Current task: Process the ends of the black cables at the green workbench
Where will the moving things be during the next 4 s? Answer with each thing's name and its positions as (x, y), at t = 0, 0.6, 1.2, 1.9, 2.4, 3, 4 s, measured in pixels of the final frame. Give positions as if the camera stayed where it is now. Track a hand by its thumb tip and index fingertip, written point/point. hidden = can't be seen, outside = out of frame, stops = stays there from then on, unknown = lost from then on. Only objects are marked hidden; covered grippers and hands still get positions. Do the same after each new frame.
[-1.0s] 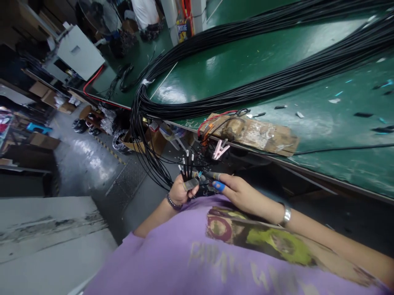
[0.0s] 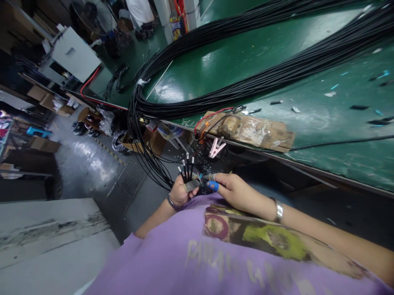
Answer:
bunch of black cable ends: (187, 172) (185, 171) (189, 174) (187, 176) (193, 179) stops
left hand: (198, 180)/(197, 184) (195, 179)/(195, 184) (202, 184)/(199, 187) (200, 186)/(197, 188) (204, 192)/(205, 194) stops
right hand: (206, 182)/(209, 193) (207, 180)/(209, 189) (207, 184)/(211, 192) (208, 188)/(216, 194) (202, 187)/(209, 185) (202, 182)/(209, 186) (201, 183)/(212, 186)

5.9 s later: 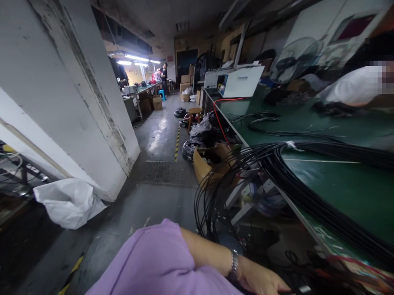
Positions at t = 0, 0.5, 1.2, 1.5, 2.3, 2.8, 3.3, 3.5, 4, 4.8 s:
bunch of black cable ends: hidden hidden (293, 285) (292, 285) (288, 290) (279, 273) outside (269, 264) (285, 274) (291, 281)

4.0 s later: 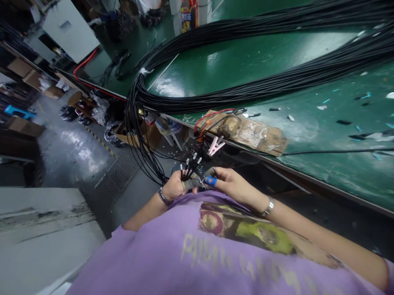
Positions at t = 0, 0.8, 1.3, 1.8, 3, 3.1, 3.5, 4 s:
bunch of black cable ends: (188, 170) (192, 170) (181, 163) (186, 166) (183, 166) stops
left hand: (201, 182)/(197, 191) (208, 186)/(198, 184) (193, 170)/(190, 177) (196, 179)/(193, 184) (195, 174)/(190, 180) stops
right hand: (204, 179)/(207, 183) (204, 182)/(211, 186) (199, 177)/(204, 181) (197, 172)/(203, 177) (202, 179)/(202, 186) (202, 179)/(203, 187) (201, 180)/(202, 187) (197, 179)/(203, 188)

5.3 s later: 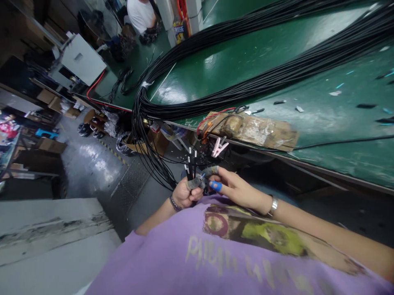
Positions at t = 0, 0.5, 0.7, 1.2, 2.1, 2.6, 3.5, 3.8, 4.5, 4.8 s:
left hand: (202, 181)/(196, 188) (204, 185)/(202, 190) (200, 182)/(196, 190) (204, 182)/(209, 190) (209, 185)/(206, 189) (206, 185)/(203, 187) (208, 185)/(206, 191) (210, 185)/(203, 192) (208, 185)/(201, 187) (206, 184)/(201, 186)
right hand: (207, 182)/(206, 181) (205, 184)/(206, 181) (208, 185)/(208, 181) (205, 173)/(208, 178) (202, 179)/(212, 181) (207, 184)/(214, 186) (210, 183)/(218, 186) (212, 190)/(217, 187) (223, 188)/(222, 190) (209, 184)/(216, 186)

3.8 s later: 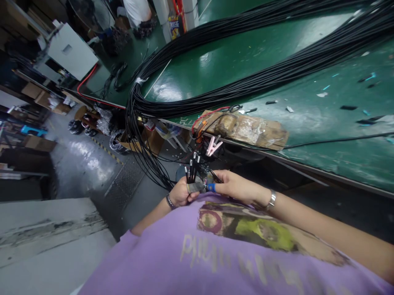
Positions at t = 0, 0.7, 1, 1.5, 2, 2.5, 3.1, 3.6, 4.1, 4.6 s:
left hand: (204, 184)/(197, 190) (202, 183)/(196, 185) (201, 182)/(196, 184) (203, 186)/(198, 187) (196, 182)/(193, 185) (198, 181)/(193, 183) (199, 178)/(198, 184) (200, 178)/(198, 185) (204, 178)/(198, 187) (201, 180)/(200, 187)
right hand: (206, 188)/(211, 186) (217, 187)/(215, 188) (203, 183)/(210, 185) (208, 184)/(209, 188) (230, 168)/(230, 171) (205, 179)/(207, 180) (203, 178)/(208, 182) (204, 176)/(209, 179) (210, 185)/(211, 187) (202, 177)/(208, 181)

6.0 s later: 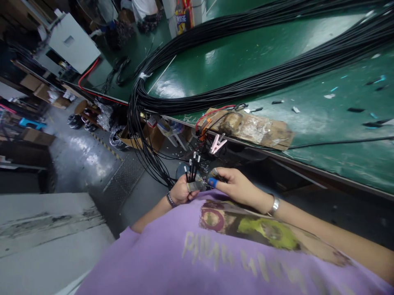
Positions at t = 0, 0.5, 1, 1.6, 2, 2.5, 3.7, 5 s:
right hand: (209, 180)/(216, 186) (212, 183)/(216, 186) (208, 176)/(213, 178) (212, 176)/(217, 179) (209, 180)/(215, 181) (211, 181)/(213, 173) (214, 184)/(204, 182) (208, 178)/(209, 172)

